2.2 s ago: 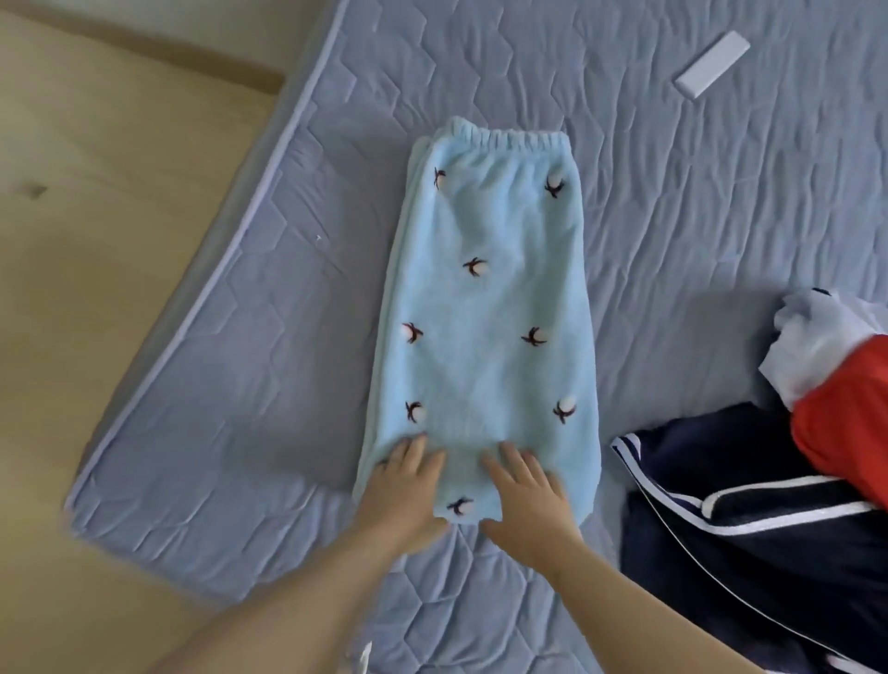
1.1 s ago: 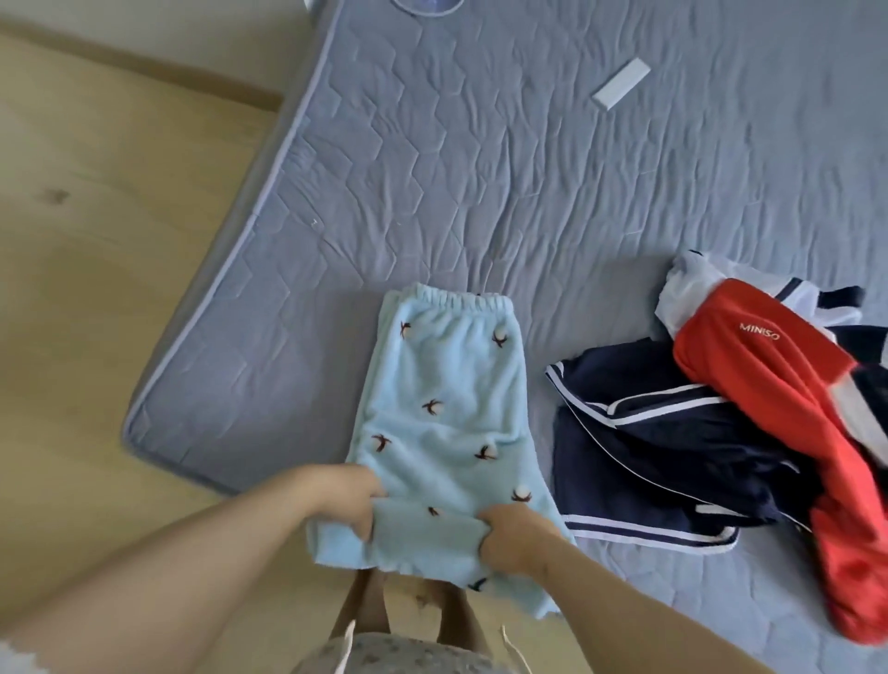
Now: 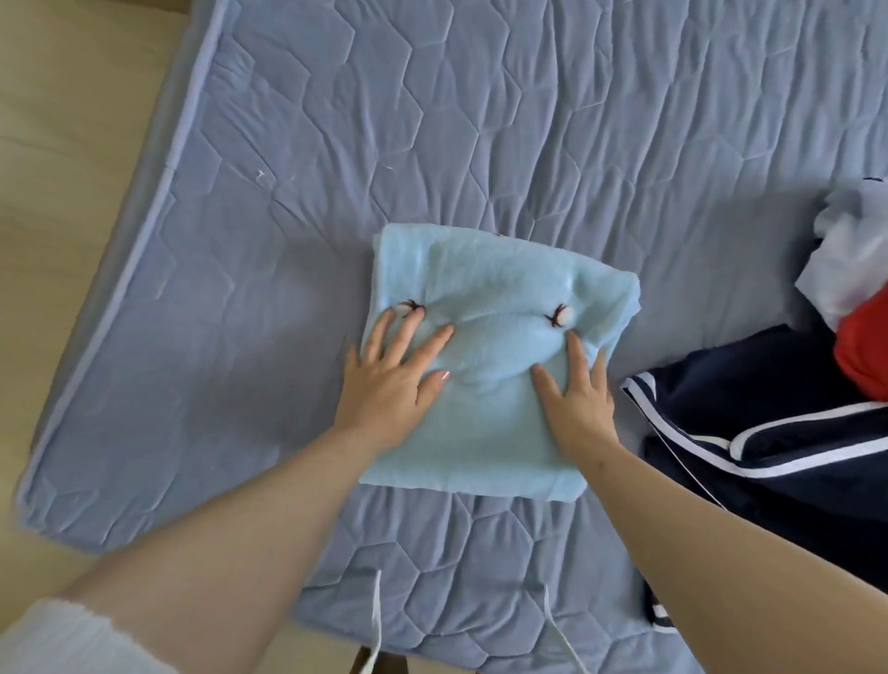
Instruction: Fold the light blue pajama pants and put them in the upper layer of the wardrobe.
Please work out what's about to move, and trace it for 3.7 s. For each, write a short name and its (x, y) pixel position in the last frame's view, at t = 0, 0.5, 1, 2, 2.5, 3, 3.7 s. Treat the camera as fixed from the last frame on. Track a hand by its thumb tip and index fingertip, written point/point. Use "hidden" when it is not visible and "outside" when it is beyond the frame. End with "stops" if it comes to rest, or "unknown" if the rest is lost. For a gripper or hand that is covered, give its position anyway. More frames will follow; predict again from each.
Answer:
light blue pajama pants: (493, 364) (483, 362) (373, 437) hidden hidden hidden hidden
left hand: (448, 371)/(444, 325) (423, 351)/(406, 296) (233, 362)/(241, 308) unknown
right hand: (537, 363)/(569, 327) (559, 352)/(575, 325) (549, 375)/(494, 398) unknown

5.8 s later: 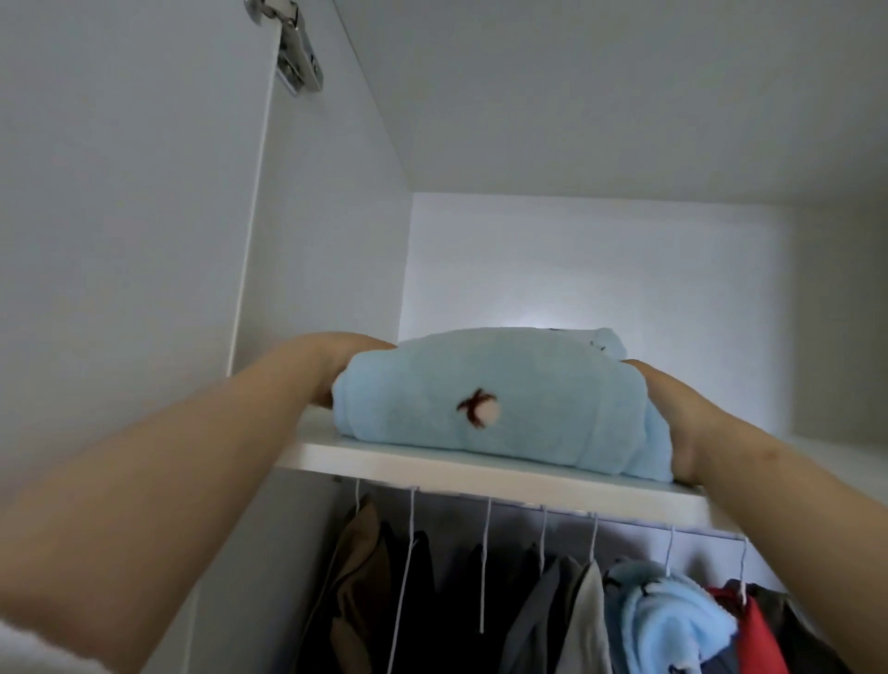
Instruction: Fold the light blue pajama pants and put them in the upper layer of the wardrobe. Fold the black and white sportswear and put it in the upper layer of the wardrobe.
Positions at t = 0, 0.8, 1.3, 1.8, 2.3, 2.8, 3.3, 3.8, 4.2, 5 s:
light blue pajama pants: (497, 400) (444, 399) (466, 393) (452, 408) (452, 417) (397, 375) (396, 384) (396, 384) hidden hidden
left hand: (408, 364)/(413, 380) (518, 357)/(486, 344) (524, 326)/(485, 347) (540, 348)/(520, 354) (524, 388)/(517, 396) (528, 363)/(506, 360) (597, 423)/(615, 412) unknown
right hand: (597, 368)/(582, 387) (584, 377)/(591, 384) (580, 400)/(588, 402) (581, 405)/(585, 414) (572, 413)/(577, 423) (583, 389)/(580, 397) (686, 439)/(680, 456) unknown

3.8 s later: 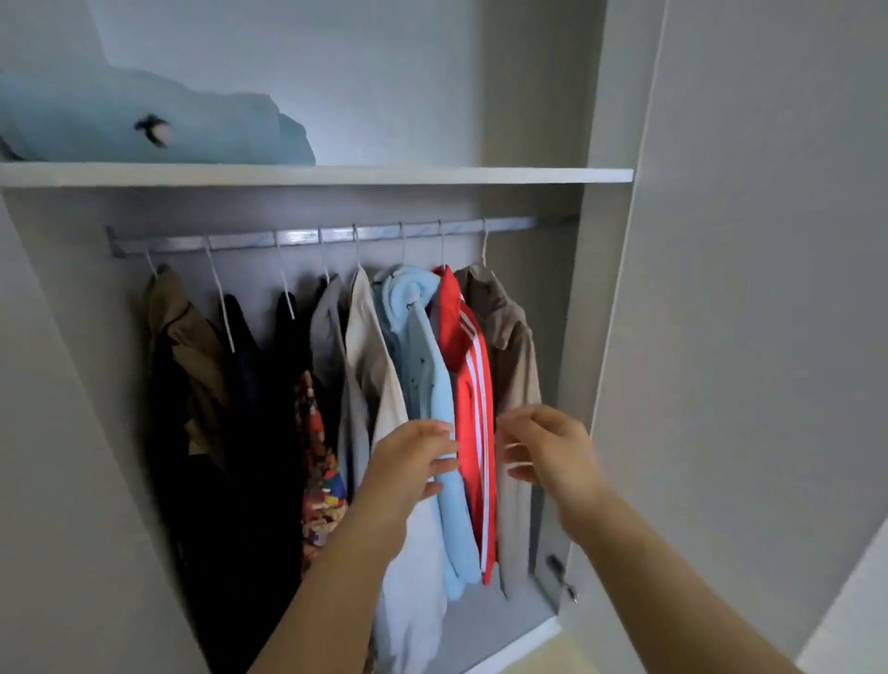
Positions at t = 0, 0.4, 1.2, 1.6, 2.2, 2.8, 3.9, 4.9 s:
left hand: (449, 435)/(457, 432) outside unknown
right hand: (506, 420)/(496, 428) outside unknown

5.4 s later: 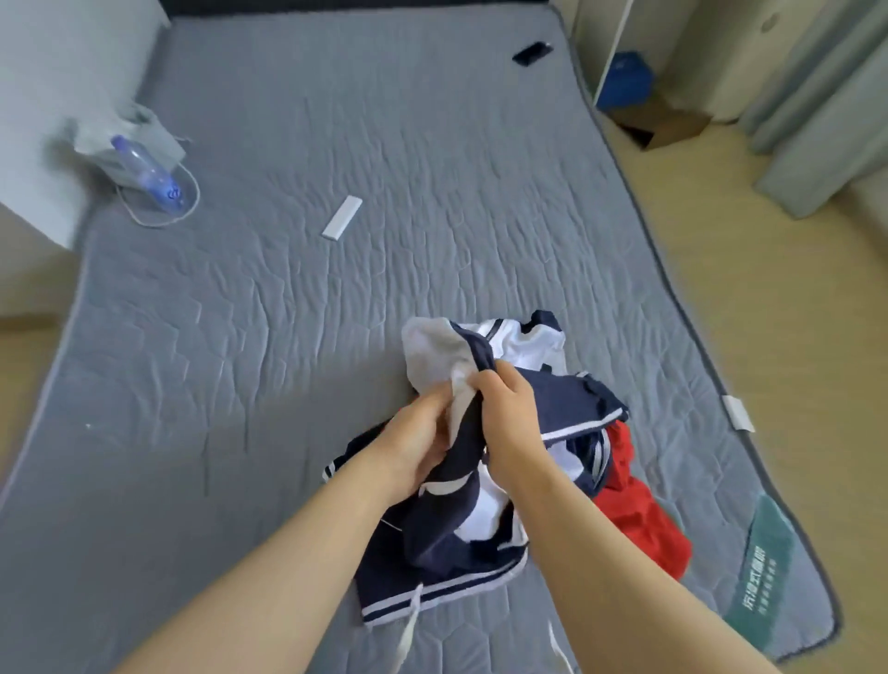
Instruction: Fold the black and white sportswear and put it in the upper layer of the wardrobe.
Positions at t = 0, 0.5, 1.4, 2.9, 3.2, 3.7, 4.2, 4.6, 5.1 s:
black and white sports jacket: (486, 431) (374, 307) (253, 300) outside outside outside outside outside outside
left hand: (462, 385)/(487, 399) outside outside outside outside outside outside unknown
right hand: (473, 389)/(482, 391) outside unknown

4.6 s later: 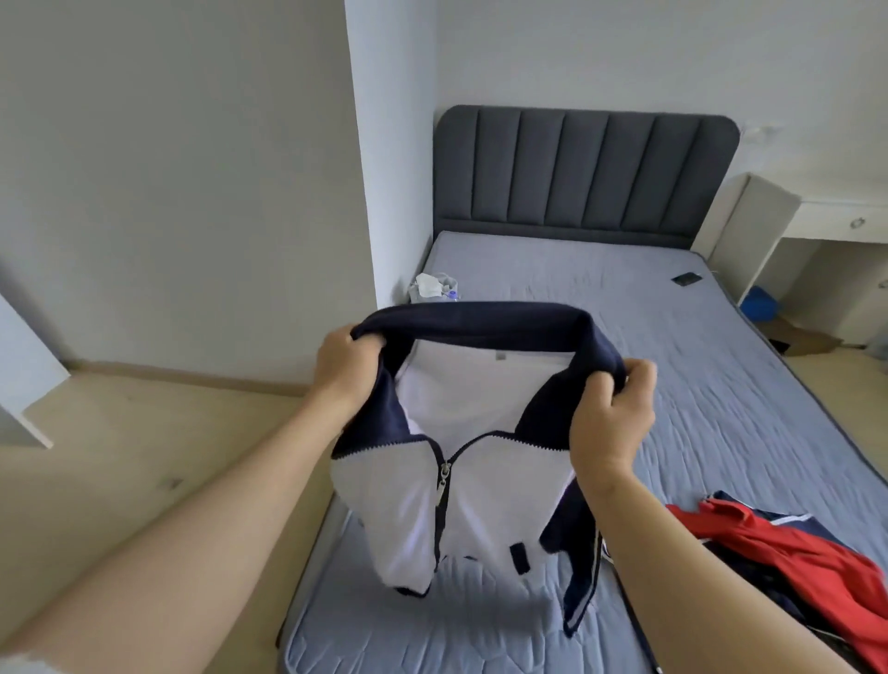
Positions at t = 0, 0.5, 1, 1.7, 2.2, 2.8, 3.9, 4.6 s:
black and white sports jacket: (472, 452) (487, 494) (487, 487) (482, 512) (478, 501) (484, 507) (464, 511) (475, 514)
left hand: (373, 337)/(384, 349) (435, 374)/(435, 381) (463, 413)/(440, 397) (416, 566)/(412, 553) (397, 538)/(399, 526) (415, 557)/(399, 552) (428, 638)/(447, 601) (499, 640)/(513, 611)
right hand: (603, 377)/(604, 373) (587, 407)/(590, 407) (530, 410)/(544, 392) (446, 578)/(452, 567) (425, 581)/(433, 572) (452, 586)/(456, 567) (514, 620)/(515, 628) (567, 648)/(561, 639)

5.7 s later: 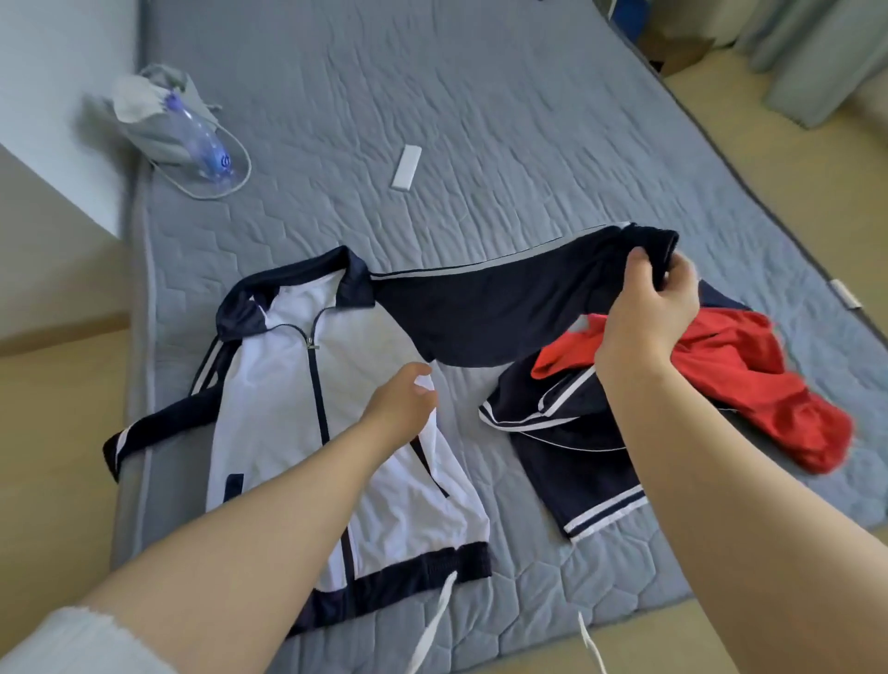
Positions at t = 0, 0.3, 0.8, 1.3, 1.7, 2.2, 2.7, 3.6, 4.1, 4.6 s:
black and white sports jacket: (340, 431) (321, 443) (300, 447) (307, 420) (257, 413) (231, 406) (216, 410) (142, 409) (177, 409) (224, 412)
left hand: (428, 388)/(432, 364) (407, 305)/(427, 304) (225, 359)/(222, 349) (177, 426)/(194, 440) (114, 410)/(102, 394) (78, 385)/(78, 375) outside outside (52, 377)/(62, 329) (89, 386)/(82, 386)
right hand: (637, 251)/(640, 252) (468, 287)/(454, 283) (318, 393)/(310, 397) (293, 435)/(292, 434) (227, 428)/(238, 419) (153, 394)/(139, 389) (187, 409)/(190, 405) (98, 391)/(95, 393) unknown

